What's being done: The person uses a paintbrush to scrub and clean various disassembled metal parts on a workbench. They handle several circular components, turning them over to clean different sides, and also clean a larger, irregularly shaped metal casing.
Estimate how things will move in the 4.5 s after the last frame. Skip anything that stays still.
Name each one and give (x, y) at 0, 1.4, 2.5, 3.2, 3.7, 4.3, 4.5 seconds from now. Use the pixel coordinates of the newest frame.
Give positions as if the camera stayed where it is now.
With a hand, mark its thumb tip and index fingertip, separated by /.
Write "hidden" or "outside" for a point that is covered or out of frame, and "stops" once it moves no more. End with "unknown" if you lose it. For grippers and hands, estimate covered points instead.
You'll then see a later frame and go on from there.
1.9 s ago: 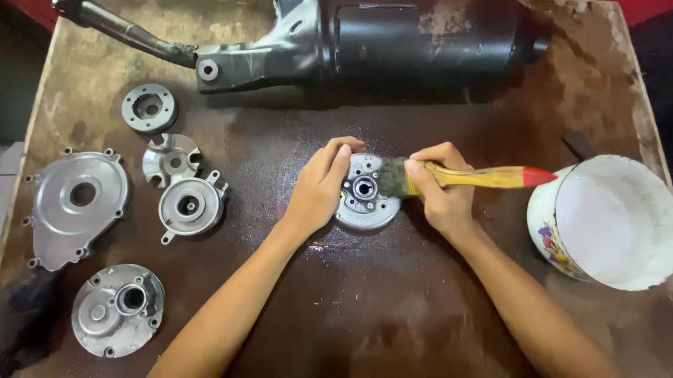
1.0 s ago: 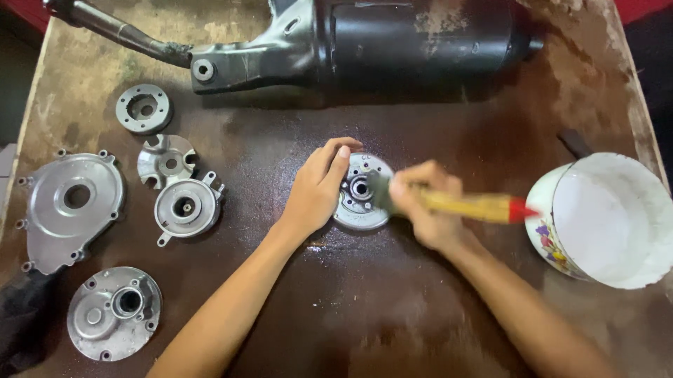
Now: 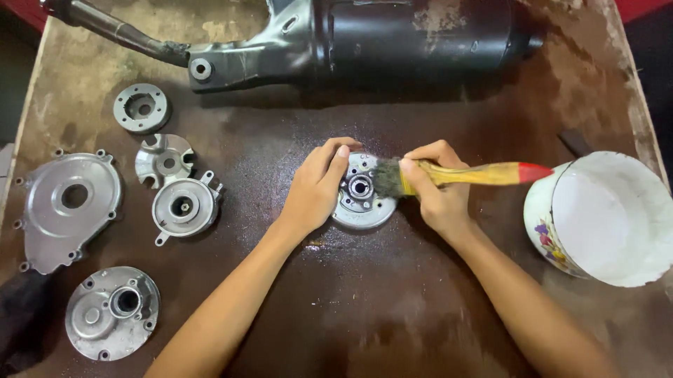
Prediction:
yellow paintbrush with red tip: (461, 175) (437, 189) (389, 170) (415, 198) (463, 193) (442, 207) (545, 192)
left hand: (344, 150)/(354, 146) (333, 142)/(352, 139) (313, 136)/(342, 128) (312, 136)/(344, 132) (335, 142)/(355, 148) stops
right hand: (408, 162)/(411, 162) (383, 173)/(388, 172) (336, 179)/(343, 179) (363, 186)/(367, 179) (412, 175)/(418, 171) (396, 200)/(402, 195) (465, 185)/(471, 179)

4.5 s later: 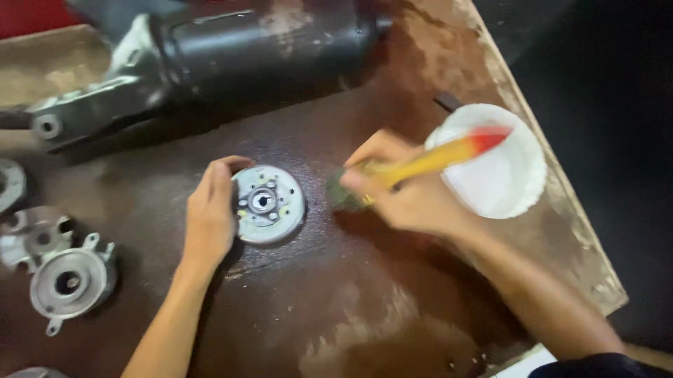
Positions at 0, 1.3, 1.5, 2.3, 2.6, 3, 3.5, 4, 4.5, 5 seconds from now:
yellow paintbrush with red tip: (415, 166) (345, 190) (360, 174) (367, 198) (363, 205) (365, 184) (367, 186) (370, 188) (369, 191) (363, 187)
right hand: (347, 178)/(355, 169) (308, 169)/(328, 179) (333, 160)/(346, 168) (344, 174)/(357, 180) (339, 184)/(354, 188) (348, 161)/(363, 172) (350, 164)/(365, 171) (349, 168)/(364, 171) (345, 166)/(359, 170) (340, 162)/(353, 168)

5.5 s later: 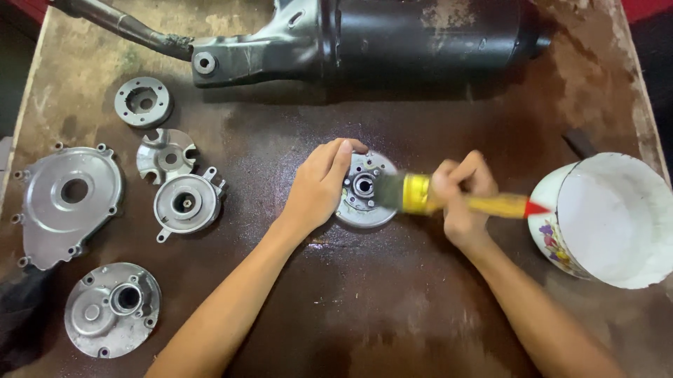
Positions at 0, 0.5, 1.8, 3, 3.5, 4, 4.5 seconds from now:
yellow paintbrush with red tip: (462, 201) (463, 201) (417, 223) (435, 213) (463, 197) stops
left hand: (346, 146)/(361, 151) (345, 147)/(361, 151) (313, 137)/(356, 140) (328, 138)/(359, 141) (332, 137)/(360, 140) stops
right hand: (447, 170)/(459, 179) (447, 170)/(458, 177) (381, 214)/(397, 217) (418, 193)/(435, 194) (446, 174)/(457, 181) (441, 173)/(453, 181) (435, 178)/(457, 195)

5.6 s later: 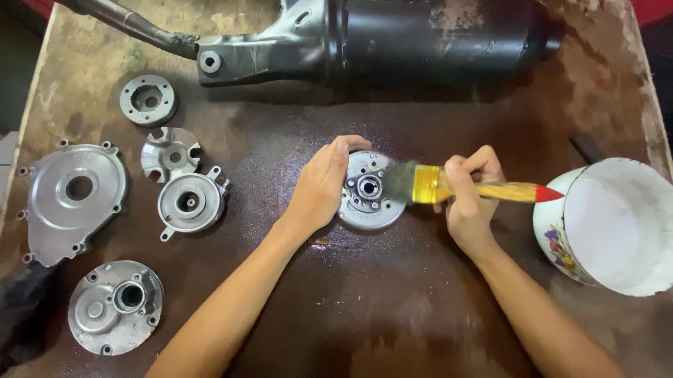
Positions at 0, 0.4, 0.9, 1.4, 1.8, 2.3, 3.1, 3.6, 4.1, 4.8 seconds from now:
yellow paintbrush with red tip: (471, 188) (465, 202) (475, 198) (474, 189) (489, 173) (492, 175) (520, 176) outside (570, 183) (398, 183)
cup-shaped metal flywheel rotor: (370, 191) (372, 189) (370, 191) (371, 191) (381, 191) (374, 191) (383, 196) (382, 194) (379, 196) (376, 199)
left hand: (339, 141)/(363, 146) (346, 144)/(365, 146) (392, 199)/(371, 188) (385, 246)/(363, 182) (384, 206)/(372, 178) (340, 142)/(359, 155) (371, 166)/(373, 157) (364, 164)/(374, 151) (355, 166)/(365, 151) (357, 167)/(369, 154)
right hand: (449, 172)/(461, 181) (447, 178)/(459, 188) (455, 173)/(471, 185) (453, 168)/(468, 181) (485, 152)/(494, 165) (480, 151)/(489, 164) (516, 146)/(524, 159) outside unknown

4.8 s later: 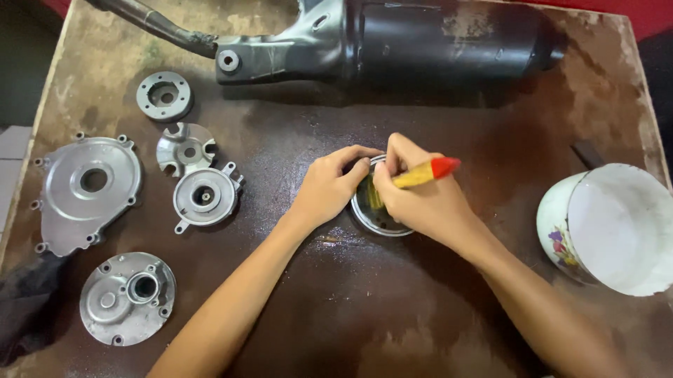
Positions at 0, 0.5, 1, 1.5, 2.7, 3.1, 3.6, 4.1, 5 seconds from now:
yellow paintbrush with red tip: (408, 180) (418, 180) (409, 180) (404, 183) (411, 185) (401, 197) (398, 198) (394, 200) (426, 210)
left hand: (367, 164)/(378, 152) (368, 157)/(363, 156) (354, 142)/(366, 157) (356, 142)/(364, 153) (354, 141)/(357, 161) (354, 141)/(363, 159) (355, 140)/(363, 156) (349, 146)/(363, 158) (371, 156)/(363, 158)
right hand: (388, 154)/(403, 164) (394, 158)/(411, 170) (388, 160)/(403, 168) (386, 159)/(401, 169) (382, 174)/(398, 183) (379, 174)/(394, 182) (374, 179)/(388, 185) (367, 181)/(379, 187) (405, 181)/(417, 185)

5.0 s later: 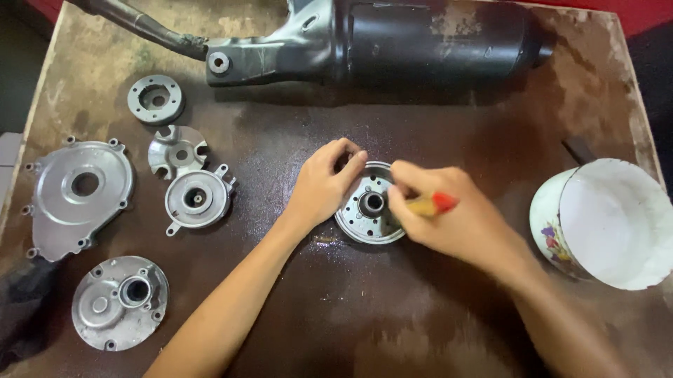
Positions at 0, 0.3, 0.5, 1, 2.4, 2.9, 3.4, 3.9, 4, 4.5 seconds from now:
yellow paintbrush with red tip: (419, 207) (429, 185) (422, 206) (424, 186) (597, 228) (563, 210) (323, 180) (361, 200) (426, 202) (619, 212)
cup-shaped metal flywheel rotor: (372, 203) (374, 199) (373, 198) (374, 200) (469, 175) (520, 133) (513, 139) stops
round metal housing with mounting tabs: (197, 198) (197, 198) (197, 198) (197, 198) (197, 198) (197, 198) (209, 195) (282, 196) (327, 194) (386, 186)
left hand: (364, 155)/(357, 157) (362, 152)/(355, 154) (359, 151)/(354, 153) (360, 151)/(355, 156) (447, 224)/(478, 140) (492, 171)/(517, 106) (243, 210)/(206, 168) (306, 219)/(282, 170) (345, 221)/(325, 170) (398, 220)/(383, 152)
right hand: (397, 178)/(410, 182) (396, 181)/(415, 185) (395, 182)/(410, 188) (388, 170)/(407, 181) (553, 184)/(571, 206) (570, 190)/(568, 204) (294, 163)/(302, 161) (320, 197)/(325, 187) (382, 190)/(382, 181) (583, 203)/(583, 191)

